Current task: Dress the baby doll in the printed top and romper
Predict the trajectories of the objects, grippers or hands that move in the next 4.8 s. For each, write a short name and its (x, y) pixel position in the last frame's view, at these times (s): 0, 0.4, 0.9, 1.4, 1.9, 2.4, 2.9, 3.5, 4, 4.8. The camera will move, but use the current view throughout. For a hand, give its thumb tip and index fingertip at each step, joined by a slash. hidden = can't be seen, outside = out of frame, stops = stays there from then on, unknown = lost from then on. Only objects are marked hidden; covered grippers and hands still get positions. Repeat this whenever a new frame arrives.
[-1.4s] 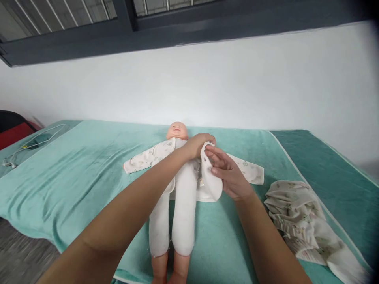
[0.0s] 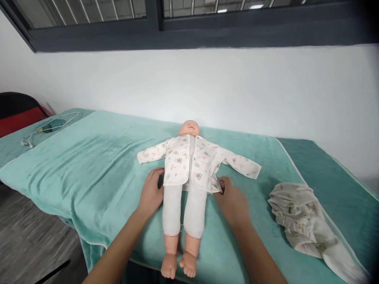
baby doll: (187, 183) (187, 183) (187, 183) (187, 183) (187, 183) (187, 183) (187, 183) (187, 183) (187, 183) (190, 168)
printed long-sleeved baby top: (192, 162) (191, 161) (189, 161) (189, 161) (190, 160) (189, 159) (187, 159) (189, 161) (189, 161) (193, 150)
left hand: (164, 180)/(166, 172) (168, 184)/(171, 180) (162, 186)/(163, 177) (149, 175)/(147, 167) (143, 159)/(142, 158) (135, 154)/(135, 153) (134, 158)/(131, 151) (137, 162)/(140, 154) (165, 158)/(168, 160) (179, 148)/(178, 141)
right hand: (216, 187)/(218, 184) (214, 188)/(213, 179) (215, 188)/(216, 171) (199, 183)/(190, 167) (200, 153)/(199, 150) (196, 139)/(198, 144) (189, 136)/(186, 136) (186, 150)/(184, 143) (218, 162)/(218, 174) (211, 155)/(213, 152)

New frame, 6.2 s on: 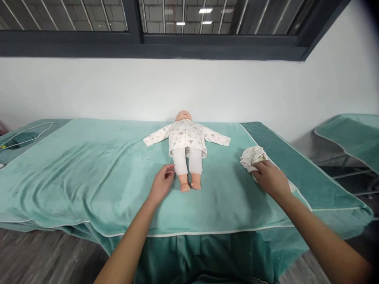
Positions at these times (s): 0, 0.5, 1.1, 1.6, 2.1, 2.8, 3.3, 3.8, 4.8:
printed baby romper pants: (257, 163) (191, 161) (182, 169) (169, 156) (170, 172) (174, 168) (184, 173) (185, 167) (187, 200)
left hand: (173, 173)/(175, 167) (198, 180)/(187, 139) (187, 157)/(175, 131) (152, 116)/(155, 121) (167, 122)/(169, 123) (181, 130)/(183, 126) (184, 142)/(185, 135) unknown
right hand: (252, 170)/(250, 168) (192, 128)/(191, 134) (183, 104)/(175, 96) (173, 129)/(183, 131) (166, 136)/(171, 144) (180, 149)/(176, 154) (195, 133)/(184, 144) (197, 131)/(186, 136) (200, 185)/(196, 185)

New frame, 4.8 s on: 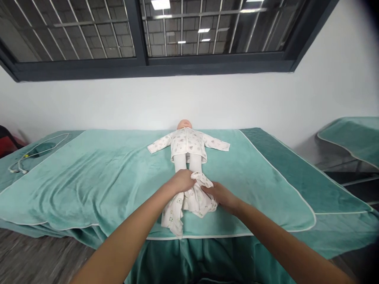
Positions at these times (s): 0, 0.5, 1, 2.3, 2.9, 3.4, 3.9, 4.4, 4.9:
printed baby romper pants: (188, 202) (190, 195) (188, 177) (184, 178) (186, 175) (187, 171) (188, 181) (193, 193) (188, 190)
left hand: (195, 181)/(196, 183) (206, 176)/(207, 176) (198, 157)/(197, 153) (191, 148)/(188, 150) (187, 152)/(187, 151) (189, 155)/(190, 155) (182, 161)/(184, 164) (181, 196)/(178, 194) (175, 186)/(175, 185)
right hand: (200, 186)/(197, 187) (209, 177)/(203, 171) (206, 159)/(206, 158) (184, 161)/(186, 161) (189, 151)/(186, 151) (188, 151)/(185, 149) (181, 164)/(183, 166) (185, 177)/(187, 177) (183, 176)/(184, 177)

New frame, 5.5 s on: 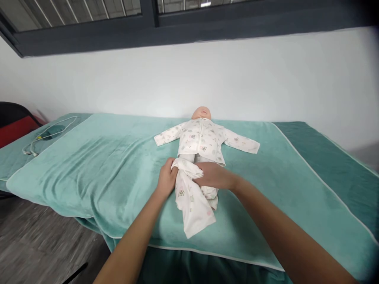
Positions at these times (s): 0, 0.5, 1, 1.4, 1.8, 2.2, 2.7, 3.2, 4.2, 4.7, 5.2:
printed long-sleeved baby top: (201, 139) (201, 139) (201, 139) (201, 139) (201, 139) (201, 139) (201, 139) (201, 139) (198, 132) (203, 139) (203, 142)
printed baby romper pants: (194, 195) (189, 189) (189, 187) (192, 182) (192, 183) (193, 183) (191, 182) (194, 182) (198, 185) stops
left hand: (176, 165)/(180, 165) (175, 162)/(172, 161) (175, 179)/(175, 188) (175, 164)/(175, 167) (174, 167)/(174, 171) (177, 181)/(179, 181) (176, 184)/(177, 188) (172, 160)/(175, 158) (169, 133)/(172, 139) (155, 142)/(158, 148) (158, 150)/(155, 147)
right hand: (193, 180)/(191, 178) (194, 176)/(193, 173) (198, 169)/(199, 170) (201, 165)/(199, 162) (192, 178)/(191, 174) (199, 172)/(200, 174) (200, 171)/(202, 173) (202, 168)/(204, 163) (217, 142)/(218, 146) (261, 157)/(262, 159) (259, 164)/(260, 158)

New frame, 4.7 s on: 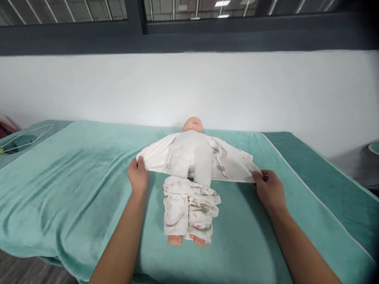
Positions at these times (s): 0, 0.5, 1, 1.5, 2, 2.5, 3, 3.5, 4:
printed baby romper pants: (189, 208) (189, 208) (189, 208) (189, 208) (189, 212) (195, 208) (192, 200) (192, 197) (192, 196)
left hand: (141, 157)/(146, 163) (145, 165)/(142, 161) (167, 170)/(171, 169) (168, 172)/(173, 172) (172, 184)/(173, 179) (176, 193)/(174, 190) (174, 159)/(171, 161) (177, 156)/(175, 162) (174, 164)/(175, 158)
right hand: (254, 172)/(255, 174) (253, 179)/(253, 172) (215, 182)/(209, 183) (218, 184)/(215, 189) (210, 198)/(215, 198) (214, 174)/(216, 170) (210, 167)/(207, 165) (209, 156)/(211, 161) (206, 169)/(210, 165)

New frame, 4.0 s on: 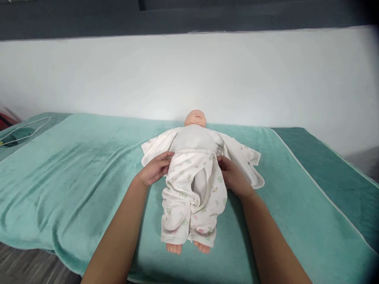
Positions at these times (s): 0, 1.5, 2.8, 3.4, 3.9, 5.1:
printed baby romper pants: (192, 197) (191, 194) (193, 199) (191, 198) (192, 193) (194, 189)
right hand: (210, 169)/(213, 164) (211, 156)/(209, 151) (216, 154)/(216, 152) (208, 153)/(212, 155) (202, 136)/(206, 138) (200, 129)/(203, 133)

